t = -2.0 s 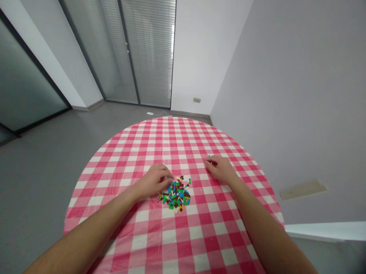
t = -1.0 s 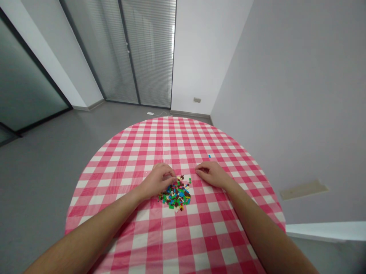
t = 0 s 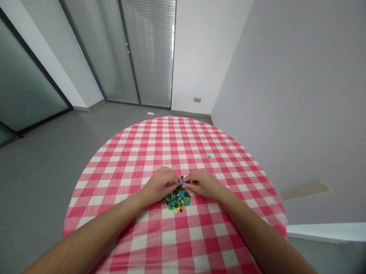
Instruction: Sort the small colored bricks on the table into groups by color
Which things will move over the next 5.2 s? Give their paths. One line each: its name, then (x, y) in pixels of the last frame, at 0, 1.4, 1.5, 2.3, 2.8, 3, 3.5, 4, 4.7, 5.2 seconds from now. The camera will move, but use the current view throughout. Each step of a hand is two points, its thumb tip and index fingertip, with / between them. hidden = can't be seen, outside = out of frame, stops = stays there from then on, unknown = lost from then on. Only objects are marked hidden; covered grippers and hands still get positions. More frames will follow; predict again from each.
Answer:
small blue brick: (181, 183) (193, 166) (196, 162) (212, 156) stops
left hand: (180, 183)/(179, 186) (169, 173)/(169, 174) (169, 173)/(169, 174) (170, 173)/(169, 173) (171, 172)/(169, 174) (170, 172)/(169, 174) (169, 173)/(170, 174) (164, 190)/(171, 194) (171, 191)/(169, 196) (169, 178)/(170, 181)
right hand: (183, 186)/(181, 184) (195, 167)/(193, 166) (198, 162)/(197, 161) (213, 155)/(215, 156) stops

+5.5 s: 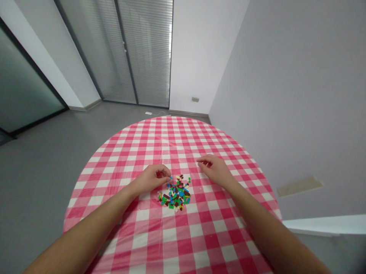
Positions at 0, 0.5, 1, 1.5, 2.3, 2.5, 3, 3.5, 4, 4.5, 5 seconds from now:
small blue brick: (171, 179) (175, 184) (176, 185) (208, 155) stops
left hand: (170, 179)/(170, 178) (173, 185)/(172, 186) (173, 186)/(173, 187) (165, 174)/(169, 174) (165, 174)/(170, 175) (165, 174)/(170, 175) (164, 174)/(170, 175) (166, 176)/(172, 176) (168, 185)/(172, 185) (171, 181)/(173, 183) (173, 180)/(175, 181)
right hand: (200, 163)/(197, 162) (178, 188)/(176, 186) (179, 187)/(176, 188) (209, 157)/(208, 156) (213, 155)/(213, 155) (212, 156)/(213, 155) (213, 155)/(212, 153) (214, 154)/(212, 153) (216, 152)/(213, 150) (199, 161)/(195, 161) (177, 185)/(174, 185)

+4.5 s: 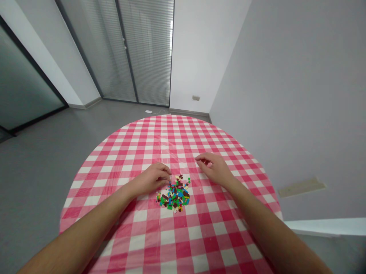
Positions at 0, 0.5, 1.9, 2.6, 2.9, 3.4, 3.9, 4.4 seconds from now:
small blue brick: (209, 155) (209, 155) (209, 155) (209, 155) (209, 155) (209, 155) (208, 155) (201, 157)
small blue brick: hidden (174, 182) (175, 179) (176, 179) (187, 168) (209, 151) hidden hidden
right hand: (199, 162)/(195, 161) (176, 186)/(173, 185) (176, 182)/(175, 184) (177, 182)/(176, 183) (188, 170)/(186, 169) (211, 155)/(208, 150) (208, 156)/(205, 154) (208, 155)/(205, 155)

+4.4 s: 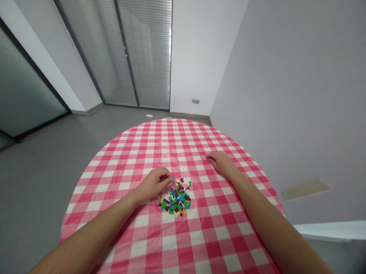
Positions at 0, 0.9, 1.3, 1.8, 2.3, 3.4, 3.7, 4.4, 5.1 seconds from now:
small blue brick: (201, 160) (188, 164) (179, 169) stops
small blue brick: (202, 160) (189, 164) (180, 169) stops
small blue brick: (204, 160) (190, 164) (181, 169) (183, 168) (183, 168) (183, 168) (183, 168) (183, 168) hidden
small blue brick: hidden (210, 161) (210, 161) (210, 161) (208, 160) (207, 157) (208, 158) (183, 162) (184, 165)
right hand: (208, 158)/(205, 158) (189, 165)/(184, 163) (180, 170)/(177, 172) (185, 166)/(181, 163) (210, 161)/(207, 160) (209, 158)/(206, 158) (210, 159)/(207, 160) (187, 164)/(182, 160) (187, 167)/(183, 163)

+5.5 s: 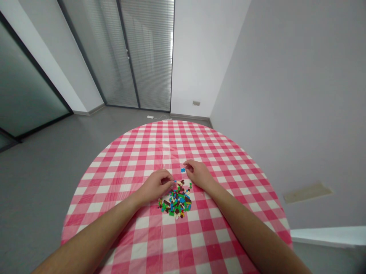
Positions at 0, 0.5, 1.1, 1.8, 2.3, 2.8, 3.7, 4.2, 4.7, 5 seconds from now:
small blue brick: (174, 182) (175, 182) (175, 182) (176, 180) (187, 169) (186, 169) stops
left hand: (174, 182)/(174, 184) (173, 183)/(174, 185) (173, 182)/(174, 184) (174, 180)/(174, 184) (172, 178)/(175, 177) (172, 178)/(175, 179) (171, 178)/(174, 181) (171, 182)/(175, 184) (169, 193)/(172, 194) (170, 193)/(173, 195)
right hand: (188, 169)/(183, 165) (188, 169)/(183, 165) (186, 170)/(182, 166) (178, 182)/(175, 182) (189, 169)/(188, 171) (188, 170)/(189, 174) (188, 171)/(187, 173) (190, 173)/(187, 173) (181, 185)/(179, 187) (182, 184)/(181, 186)

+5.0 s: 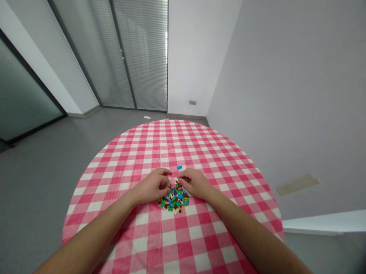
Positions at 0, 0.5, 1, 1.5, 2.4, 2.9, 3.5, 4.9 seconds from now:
small blue brick: hidden hidden (175, 180) (175, 180) (176, 180) (176, 180) (175, 179) (185, 167)
left hand: (168, 189)/(171, 191) (168, 187)/(169, 193) (174, 180)/(175, 182) (176, 179)/(177, 182) (176, 180)/(178, 181) (176, 181)/(178, 180) (175, 179)/(177, 181) (169, 175)/(170, 178)
right hand: (180, 179)/(179, 182) (183, 179)/(180, 178) (180, 179)/(179, 180) (178, 182)/(176, 181) (178, 181)/(176, 182) (177, 181)/(175, 181) (178, 182)/(174, 182) (185, 168)/(184, 169)

